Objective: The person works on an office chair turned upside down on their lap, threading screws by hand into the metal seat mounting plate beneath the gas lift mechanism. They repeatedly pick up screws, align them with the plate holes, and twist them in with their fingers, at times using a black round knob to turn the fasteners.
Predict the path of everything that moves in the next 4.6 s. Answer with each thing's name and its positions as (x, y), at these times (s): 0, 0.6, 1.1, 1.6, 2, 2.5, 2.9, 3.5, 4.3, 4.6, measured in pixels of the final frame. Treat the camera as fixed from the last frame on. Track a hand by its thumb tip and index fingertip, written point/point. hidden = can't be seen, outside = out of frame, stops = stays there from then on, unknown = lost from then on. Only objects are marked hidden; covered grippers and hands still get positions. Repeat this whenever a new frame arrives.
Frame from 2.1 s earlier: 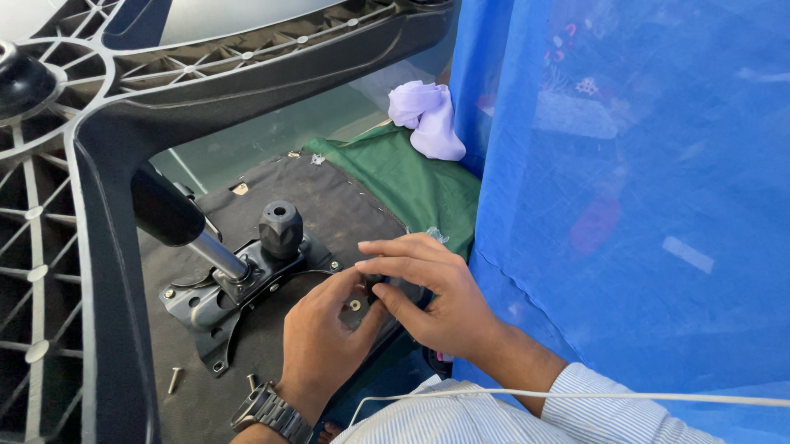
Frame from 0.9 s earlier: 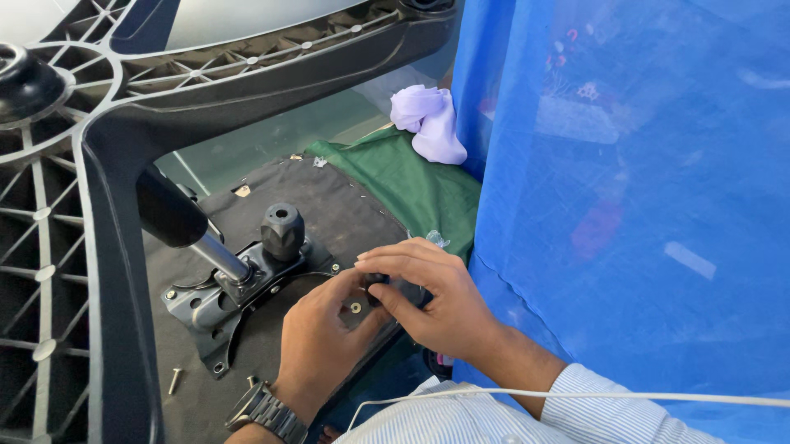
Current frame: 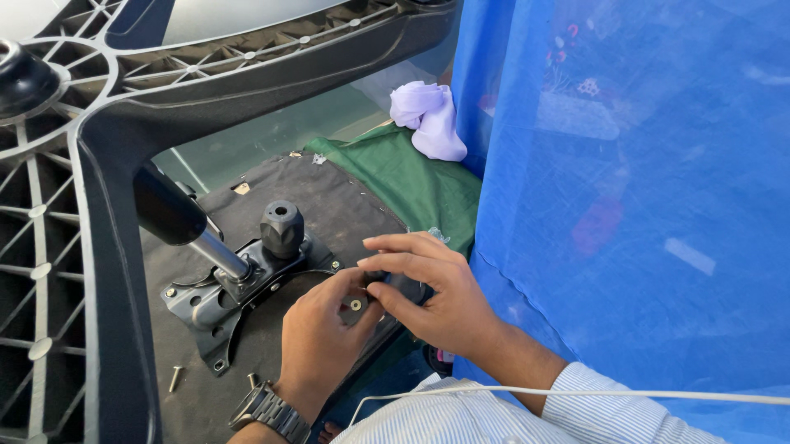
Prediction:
left hand: (384, 303)/(371, 279) (387, 305)/(374, 282) (390, 308)/(377, 281) (384, 306)/(373, 282) (385, 303)/(372, 279) (386, 307)/(368, 280) (389, 317)/(363, 286) (372, 322)/(362, 311) (383, 332)/(357, 286) (375, 312)/(354, 249)
right hand: (379, 290)/(367, 264) (384, 290)/(367, 261) (379, 289)/(365, 259) (371, 297)/(362, 274) (379, 290)/(362, 263) (375, 290)/(360, 258) (373, 293)/(365, 266) (362, 298)/(356, 269) (378, 279)/(362, 251) (371, 288)/(350, 262)

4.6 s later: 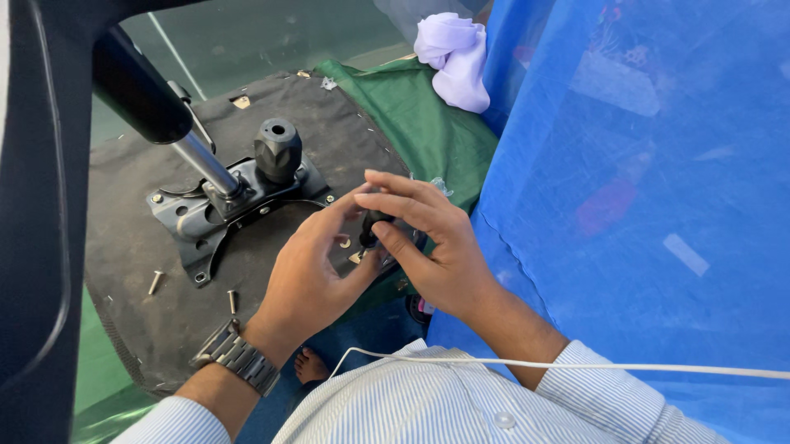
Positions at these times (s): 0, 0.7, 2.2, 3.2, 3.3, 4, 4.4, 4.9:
black round-handled screwdriver: (373, 226) (379, 219) (379, 223) (379, 233) (386, 228) (408, 229) (413, 226) (416, 225)
silver screw: (360, 255) hidden hidden (368, 255) (367, 254) (372, 255) (335, 230) (316, 241)
left hand: (377, 258)/(363, 189) (390, 250)/(377, 199) (387, 248)/(377, 224) (376, 269)/(368, 254) (377, 268)/(369, 254) (373, 259)/(369, 255) (341, 231)/(336, 221) (311, 233)/(293, 229)
right hand: (378, 231)/(360, 199) (380, 229)/(368, 184) (385, 232)/(365, 198) (376, 236)/(367, 208) (377, 244)/(374, 204) (397, 237)/(397, 195) stops

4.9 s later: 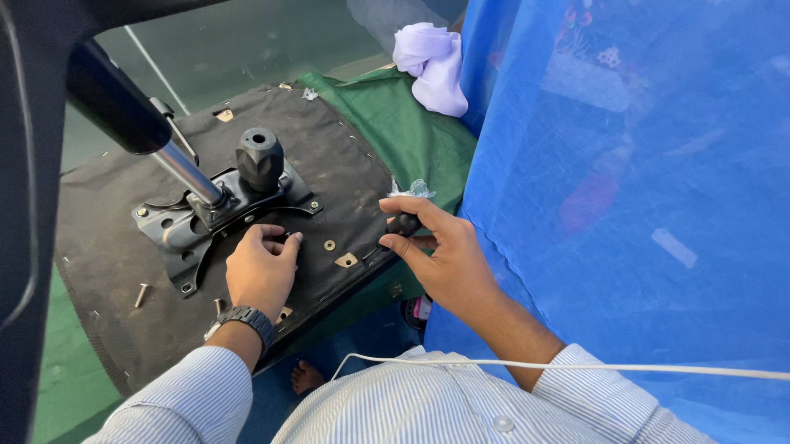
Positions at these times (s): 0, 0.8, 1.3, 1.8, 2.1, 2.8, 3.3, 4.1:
black round-handled screwdriver: (399, 227) (435, 201) (424, 206) (414, 204) (398, 206) (395, 210) (403, 213) (425, 206)
silver screw: (293, 245) (246, 270) stops
left hand: (298, 239)/(281, 236) (350, 248)/(341, 223) (376, 252)/(373, 230) (380, 249)/(378, 240) (387, 249)/(384, 241) stops
right hand: (382, 241)/(383, 203) (424, 201)/(433, 174) (412, 206)/(421, 176) (395, 204)/(413, 172) (380, 216)/(389, 161) (395, 221)/(382, 172) (399, 223)/(390, 179) (415, 205)/(433, 176)

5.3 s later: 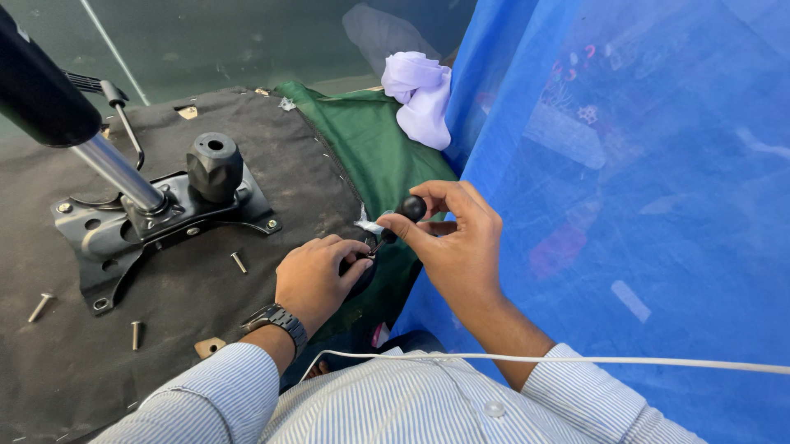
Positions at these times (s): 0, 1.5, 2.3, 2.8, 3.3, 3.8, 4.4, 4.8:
black round-handled screwdriver: (400, 220) (387, 221) (390, 222) (395, 223) (401, 233) (394, 235) (398, 227) (401, 227)
right hand: (384, 219)/(410, 193) (385, 230)/(379, 183) (386, 234)/(384, 200) (400, 228)/(394, 191) (383, 242)/(402, 211) (383, 249)/(389, 216) (393, 239)/(391, 202) (404, 232)/(400, 195)

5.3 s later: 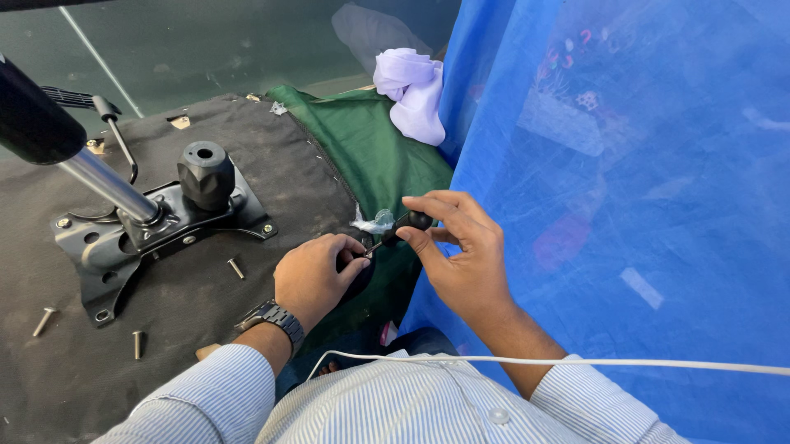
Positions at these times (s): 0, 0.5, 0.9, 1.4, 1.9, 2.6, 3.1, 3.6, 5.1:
black round-handled screwdriver: (404, 227) (391, 232) (389, 234) (401, 229) (398, 226) (394, 228) (381, 231) (378, 234) (389, 225)
right hand: (401, 232)/(405, 201) (391, 243)/(388, 208) (397, 242)/(388, 215) (399, 235)/(402, 204) (399, 233)/(401, 201) (391, 234)/(394, 202) (387, 238)/(372, 208) (379, 241)/(363, 216) (399, 231)/(386, 192)

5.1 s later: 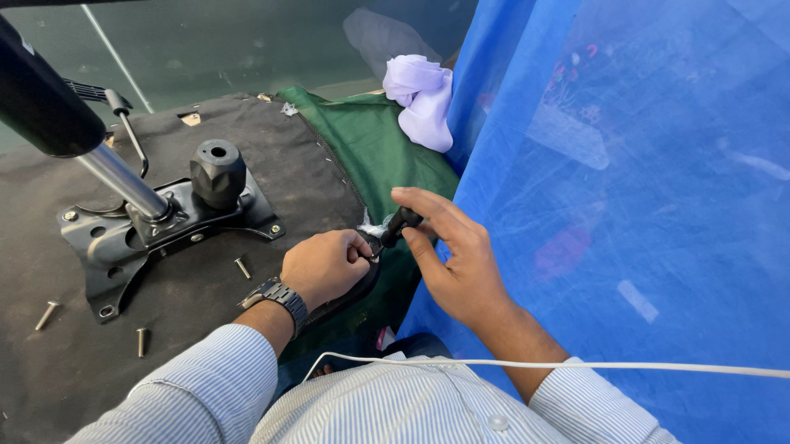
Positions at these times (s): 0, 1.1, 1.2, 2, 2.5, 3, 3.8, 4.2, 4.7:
black round-handled screwdriver: (397, 227) (396, 237) (397, 235) (399, 238) (403, 236) (412, 231) (408, 239) stops
right hand: (407, 233)/(396, 194) (394, 250)/(398, 214) (392, 248)/(393, 212) (410, 241)/(397, 219) (400, 249)/(398, 213) (417, 240)/(417, 203) (406, 247)/(409, 217) (395, 256)/(395, 225) (405, 252)/(402, 221)

